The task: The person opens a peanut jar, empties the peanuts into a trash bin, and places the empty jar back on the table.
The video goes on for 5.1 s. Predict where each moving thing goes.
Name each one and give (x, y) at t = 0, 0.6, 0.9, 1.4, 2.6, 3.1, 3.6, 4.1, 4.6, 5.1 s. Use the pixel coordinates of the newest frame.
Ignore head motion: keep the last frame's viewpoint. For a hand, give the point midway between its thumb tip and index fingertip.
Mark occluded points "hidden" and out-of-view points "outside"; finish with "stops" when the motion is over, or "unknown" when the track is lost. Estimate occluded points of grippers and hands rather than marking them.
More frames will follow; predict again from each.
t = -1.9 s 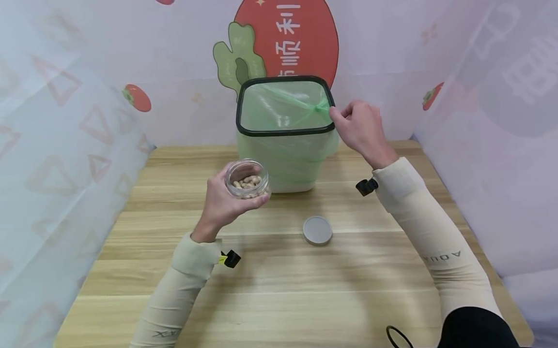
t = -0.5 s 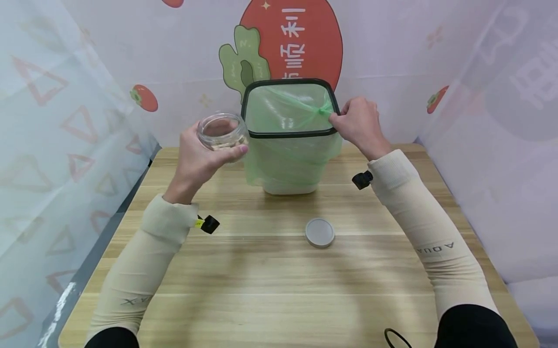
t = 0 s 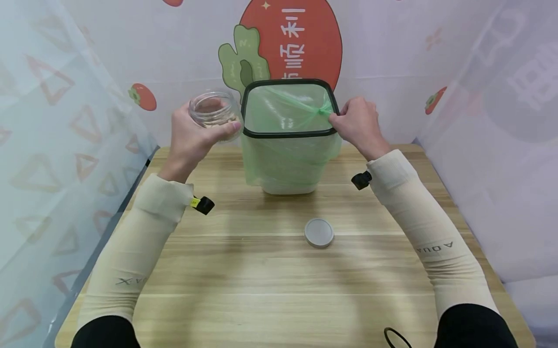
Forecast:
clear plastic jar: (215, 113) (219, 96) (221, 92) (232, 83) (244, 73) (248, 74) (249, 77) (250, 82) (254, 84) (256, 83)
bunch of peanuts: (219, 122) (220, 103) (222, 97) (231, 88) (241, 80) (244, 82) hidden hidden hidden hidden
left hand: (225, 112) (227, 95) (229, 88) (239, 80) (245, 72) (246, 74) (243, 75) (242, 77) (248, 70) (249, 65)

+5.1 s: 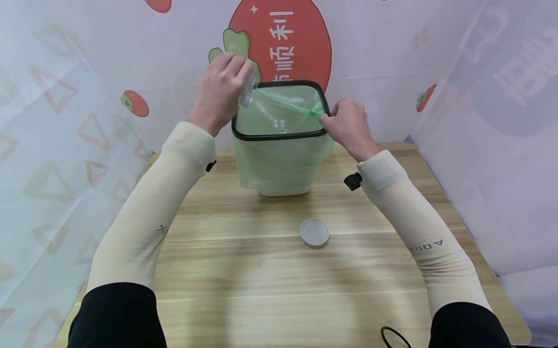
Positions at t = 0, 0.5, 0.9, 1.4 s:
left hand: (237, 69) (244, 67) (245, 68) (248, 67)

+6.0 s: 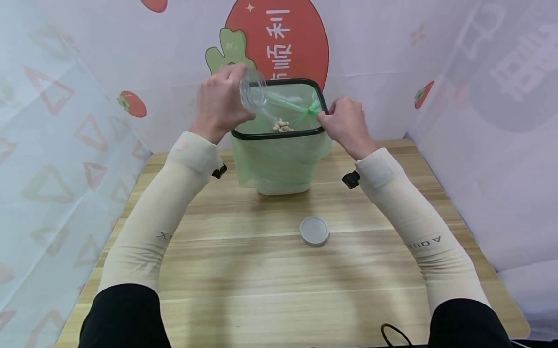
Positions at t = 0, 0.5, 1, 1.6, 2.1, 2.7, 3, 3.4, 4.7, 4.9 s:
clear plastic jar: (250, 91) (247, 89) (237, 92) (225, 97) (212, 113) (212, 129) (215, 141) (225, 161) (243, 193) (244, 196)
left hand: (247, 88) (247, 89) (244, 92) (234, 97) (221, 111) (223, 129) (227, 143) (235, 161) (249, 193) (250, 196)

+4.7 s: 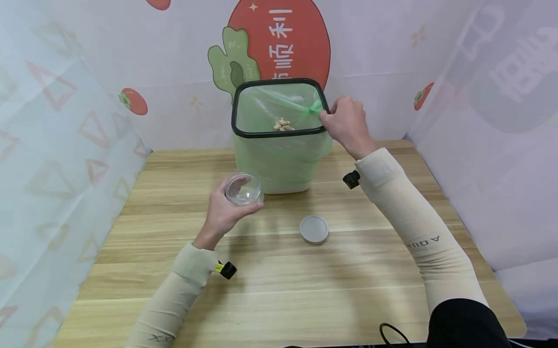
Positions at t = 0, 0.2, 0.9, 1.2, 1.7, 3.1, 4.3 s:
clear plastic jar: (244, 191) (246, 194) (252, 202) (254, 205) (257, 207) (262, 212) (260, 214)
left hand: (250, 191) (251, 194) (258, 203) (257, 205) (259, 208) (261, 213) (258, 214)

